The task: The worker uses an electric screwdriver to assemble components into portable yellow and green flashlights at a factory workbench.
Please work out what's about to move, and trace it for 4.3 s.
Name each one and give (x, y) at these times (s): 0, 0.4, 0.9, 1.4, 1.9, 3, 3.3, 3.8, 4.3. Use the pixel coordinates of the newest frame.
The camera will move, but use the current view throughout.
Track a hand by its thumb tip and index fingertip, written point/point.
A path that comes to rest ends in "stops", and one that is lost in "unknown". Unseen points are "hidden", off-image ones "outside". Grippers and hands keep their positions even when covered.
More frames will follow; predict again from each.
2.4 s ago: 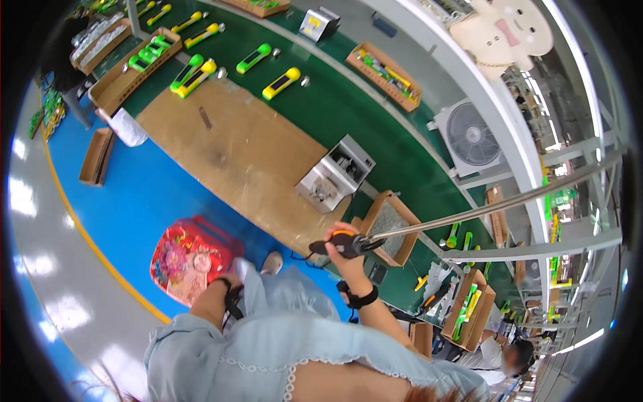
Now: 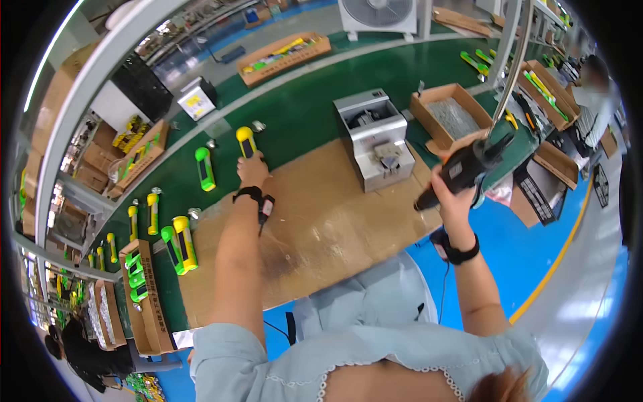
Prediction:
black electric screwdriver: (464, 169) (436, 104) (440, 156) (431, 187) (413, 189) (417, 110) (423, 164) (411, 169) (392, 167)
yellow solar flashlight: (247, 147) (289, 218) (332, 242) (338, 238) stops
left hand: (268, 160)/(264, 152) (311, 253)/(307, 233) (368, 247)/(362, 226) (377, 241)/(367, 219) (379, 238)/(368, 220) stops
right hand: (434, 177)/(444, 155) (412, 105)/(418, 90) (420, 160)/(416, 128) (407, 191)/(411, 164) (388, 196)/(393, 177) (400, 102)/(405, 88) (402, 162)/(402, 137) (391, 169)/(396, 146) (367, 183)/(370, 166)

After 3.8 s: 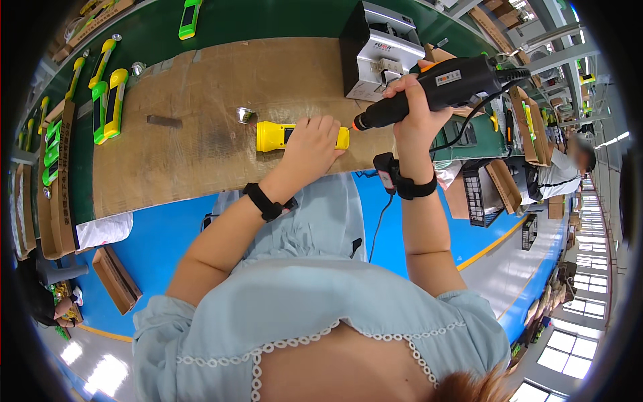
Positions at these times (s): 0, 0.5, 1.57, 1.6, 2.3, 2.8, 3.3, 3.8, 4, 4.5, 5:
black electric screwdriver: (434, 89) (407, 80) (484, 125) (482, 121) (477, 104) (477, 108) (473, 69) (441, 45) (451, 77) (420, 75) (459, 59)
yellow solar flashlight: (302, 138) (305, 133) (308, 131) (308, 131) (308, 131) (308, 131) (308, 131) (302, 140) (327, 134) stops
left hand: (342, 153)/(336, 127) (340, 149)/(336, 126) (360, 70)/(356, 66) (359, 69)/(356, 65) (367, 111)/(364, 104) (374, 88)/(371, 87) (347, 50)/(339, 41) (277, 160)/(274, 132) (307, 150)/(300, 127) stops
right hand: (409, 80)/(420, 63) (369, 83)/(380, 68) (456, 116)/(472, 104) (453, 112)/(470, 100) (450, 94)/(464, 85) (447, 95)/(462, 82) (456, 50)/(469, 41) (420, 40)/(426, 26) (430, 66)/(435, 44) (393, 63)/(403, 38) (441, 42)/(453, 33)

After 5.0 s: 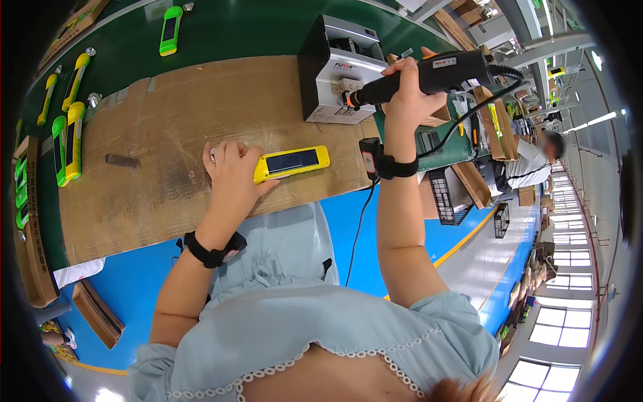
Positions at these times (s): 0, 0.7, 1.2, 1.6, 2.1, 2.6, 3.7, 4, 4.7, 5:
black electric screwdriver: (427, 77) (408, 58) (355, 98) (351, 95) (346, 98) (331, 110) (398, 126) (417, 132) (432, 131) (439, 101)
yellow solar flashlight: (284, 164) (282, 167) (287, 164) (287, 164) (287, 169) (284, 171) (287, 177) stops
left hand: (272, 183)/(262, 157) (264, 185)/(252, 157) (276, 181)/(261, 154) (276, 181)/(262, 154) (277, 184)/(261, 156) (277, 189)/(262, 162) (265, 169)/(265, 165) (261, 168)/(261, 166) stops
right hand: (407, 60)/(421, 49) (385, 50)/(391, 40) (325, 87)/(332, 62) (323, 86)/(331, 59) (324, 107)/(318, 65) (318, 134)/(304, 86) (394, 142)/(386, 83) (402, 145)/(397, 93) (408, 137)/(408, 91) (418, 80)/(435, 64)

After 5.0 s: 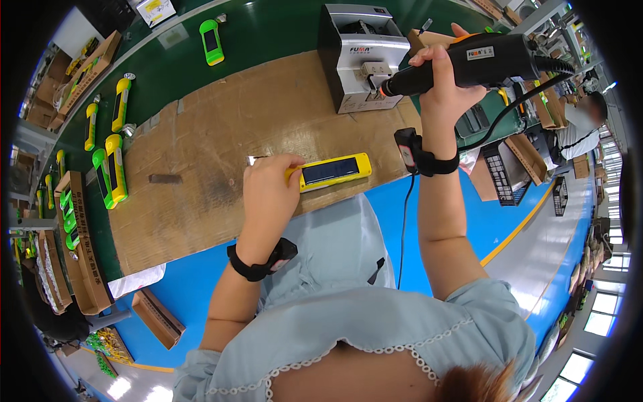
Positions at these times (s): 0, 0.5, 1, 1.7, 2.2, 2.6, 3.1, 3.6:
black electric screwdriver: (464, 65) (438, 30) (394, 138) (364, 141) (391, 138) (477, 105) (470, 116) (469, 112)
left hand: (296, 170)/(297, 165) (313, 194)/(301, 165) (315, 190)/(302, 165) (319, 188)/(304, 164) (316, 187)/(300, 163) (295, 150)/(279, 141) (301, 148)/(293, 147) (244, 143)/(237, 140)
right hand: (434, 46)/(449, 25) (412, 19)/(428, 2) (381, 139)/(370, 78) (321, 147)/(332, 108) (337, 148)/(347, 97) (448, 94)/(460, 70) (437, 107)/(455, 87) (439, 101)/(454, 80)

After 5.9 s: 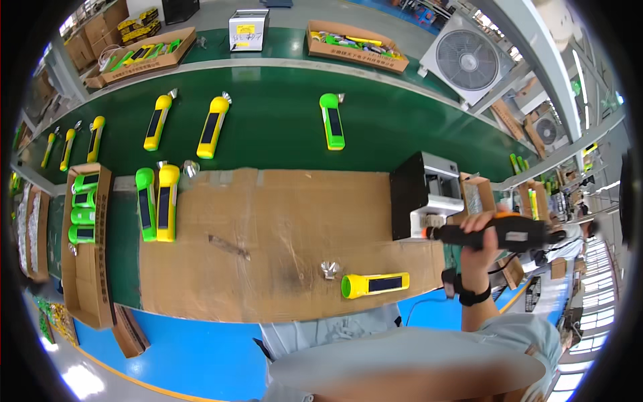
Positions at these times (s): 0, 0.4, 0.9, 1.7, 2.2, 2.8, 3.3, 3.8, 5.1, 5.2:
black electric screwdriver: (497, 234) (485, 243) (500, 268) (494, 215) (470, 285) (446, 319) (443, 311) (445, 300) (439, 274) (442, 289)
green solar flashlight: (333, 122) (333, 122) (333, 122) (327, 124) (244, 223) stops
left hand: (256, 340)/(248, 344) (251, 330)/(242, 335) (251, 362)/(245, 362) (336, 143)/(313, 138) (268, 261)/(247, 246) (360, 291)/(366, 274) (360, 292)/(365, 275) (359, 293)/(366, 276) (363, 287)/(366, 269) (365, 288)/(367, 271)
right hand: (493, 235)/(501, 204) (469, 237)/(481, 215) (489, 260)/(505, 243) (477, 208)/(491, 192) (459, 283)/(477, 250) (454, 329)/(474, 293) (447, 320)/(467, 281) (446, 302)/(463, 263) (408, 271)/(425, 241) (412, 284)/(436, 249)

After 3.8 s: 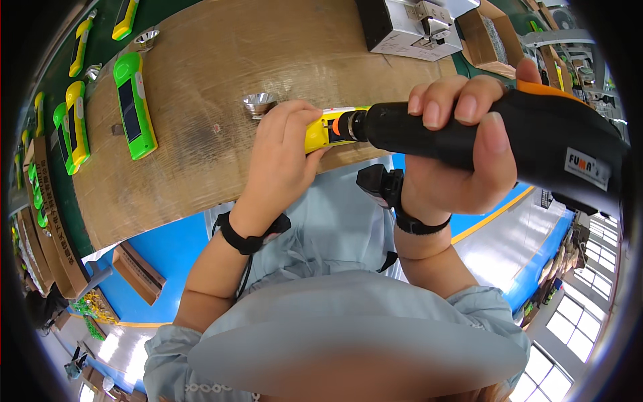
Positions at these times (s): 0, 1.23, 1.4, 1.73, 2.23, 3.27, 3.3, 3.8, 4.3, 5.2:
black electric screwdriver: (492, 138) (464, 58) (482, 99) (507, 68) (496, 118) (478, 95) (477, 92) (549, 147) (515, 128) (506, 120)
yellow solar flashlight: (340, 127) (350, 118) (353, 123) (352, 113) (352, 114) (352, 111) (350, 111) (320, 111) (298, 85) outside
left hand: (320, 147)/(319, 113) (326, 136)/(316, 99) (328, 138)/(319, 102) (330, 134)/(320, 100) (331, 135)/(318, 101) (319, 133)/(320, 103) (319, 134)/(321, 102) (251, 179)/(210, 137) (240, 165)/(183, 125) outside
right hand: (498, 140)/(514, 46) (372, 50)/outside (393, 80)/outside (468, 61)/outside (444, 104)/(468, 21) (390, 82)/(426, 22) (392, 78)/(427, 16) (528, 131)/(538, 93) (478, 112)/(502, 88) (467, 104)/(493, 83)

